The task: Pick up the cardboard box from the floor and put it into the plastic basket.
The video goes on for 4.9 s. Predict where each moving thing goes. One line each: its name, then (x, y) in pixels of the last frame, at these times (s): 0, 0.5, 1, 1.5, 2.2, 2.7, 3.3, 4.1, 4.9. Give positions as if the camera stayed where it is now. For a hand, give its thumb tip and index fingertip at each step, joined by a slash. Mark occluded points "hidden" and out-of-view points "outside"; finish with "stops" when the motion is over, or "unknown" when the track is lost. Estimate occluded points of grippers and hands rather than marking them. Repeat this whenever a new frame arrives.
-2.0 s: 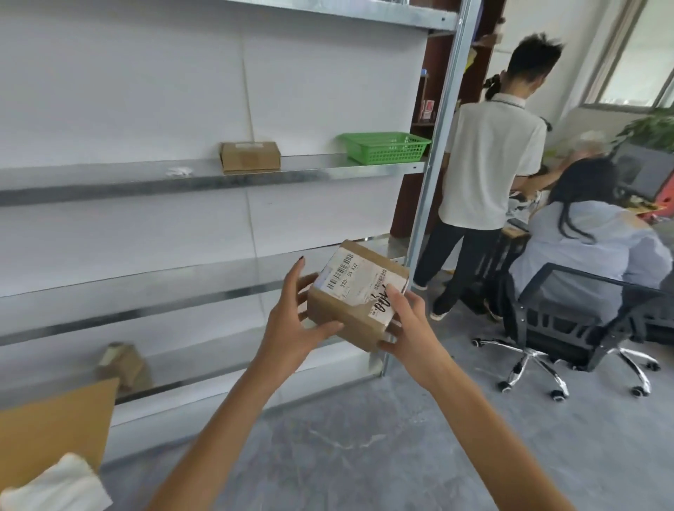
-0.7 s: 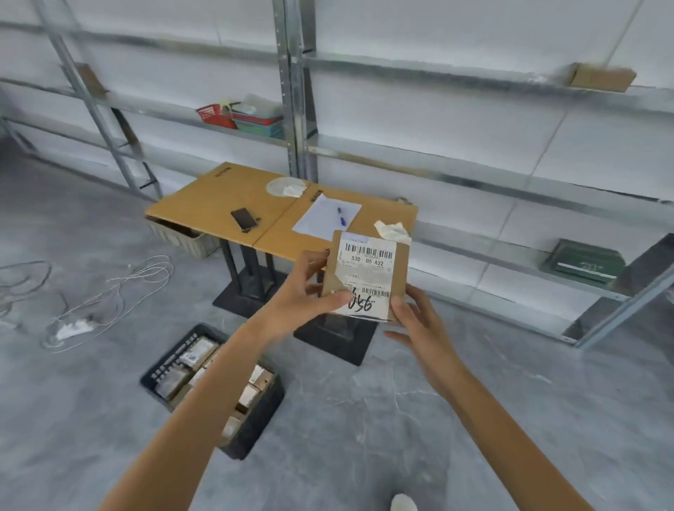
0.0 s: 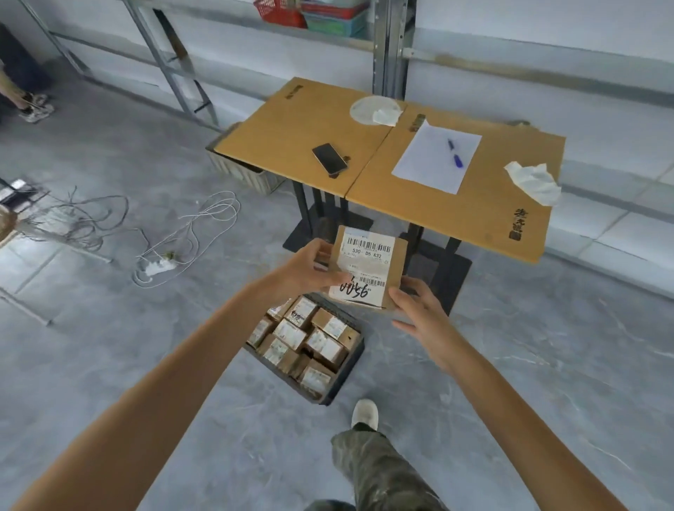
cardboard box with label marked 9500: (368, 268) (316, 234) (301, 290) (297, 356) (293, 359) (294, 360) (314, 364) (300, 358) (302, 357)
left hand: (349, 279)/(341, 255) (299, 227)/(303, 223) (294, 281)/(295, 273) (294, 352)/(297, 339) (287, 359)/(291, 344) (288, 356)/(294, 342) (302, 356)/(307, 357) (279, 360)/(292, 357) (285, 358)/(296, 355)
right hand: (386, 288)/(391, 279) (326, 245)/(334, 246) (306, 303)/(312, 303) (310, 366)/(320, 353) (316, 386)/(322, 350) (309, 361)/(311, 357) (309, 364)/(328, 364) (295, 357)/(322, 355) (296, 358)/(325, 354)

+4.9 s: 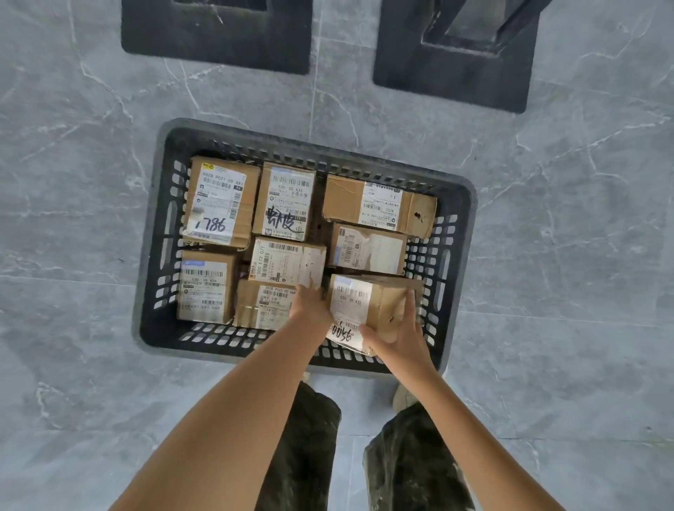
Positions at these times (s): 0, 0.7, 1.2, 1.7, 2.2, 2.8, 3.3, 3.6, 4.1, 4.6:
cardboard box with label marked 9500: (364, 313) (350, 314) (347, 323) (349, 314) (347, 328) (354, 318) (354, 313) (351, 317) (350, 317) (339, 336)
small taped cardboard box with white label: (415, 295) (415, 295) (415, 295) (415, 295) (415, 295) (415, 295) (415, 295) (415, 295) (415, 295) (387, 363)
left hand: (313, 321)/(326, 298) (282, 325)/(316, 315) (297, 314)/(322, 311) (308, 310)/(318, 305) (310, 314)/(315, 309) (293, 311)/(318, 307) (304, 309)/(315, 310) (304, 280)/(303, 285) (341, 323)/(343, 283) (339, 359)/(343, 297)
right hand: (356, 325)/(408, 281) (345, 354)/(364, 272) (358, 361)/(355, 288) (363, 341)/(355, 272) (330, 350)/(333, 288) (345, 334)/(331, 295) (340, 330)/(321, 283) (348, 339)/(341, 283) (385, 297)/(388, 277) (391, 327)/(379, 268)

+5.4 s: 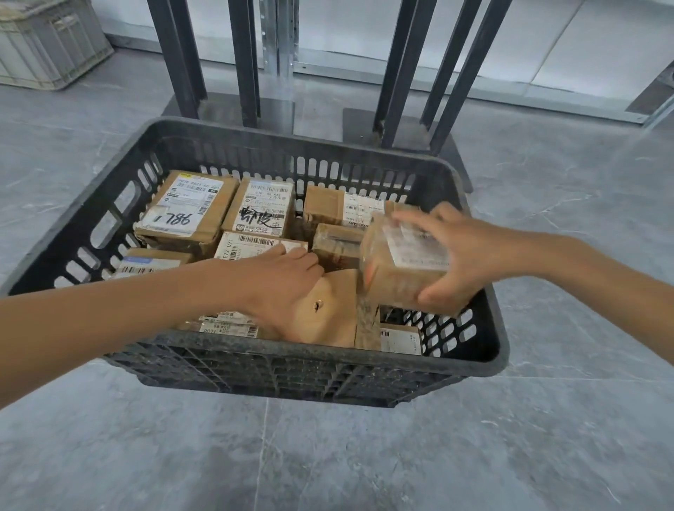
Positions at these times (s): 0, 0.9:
small taped cardboard box with white label: (413, 263) (394, 305)
left hand: (305, 343)/(319, 275) (322, 342)/(354, 262)
right hand: (418, 303)/(393, 210) (403, 351)/(372, 247)

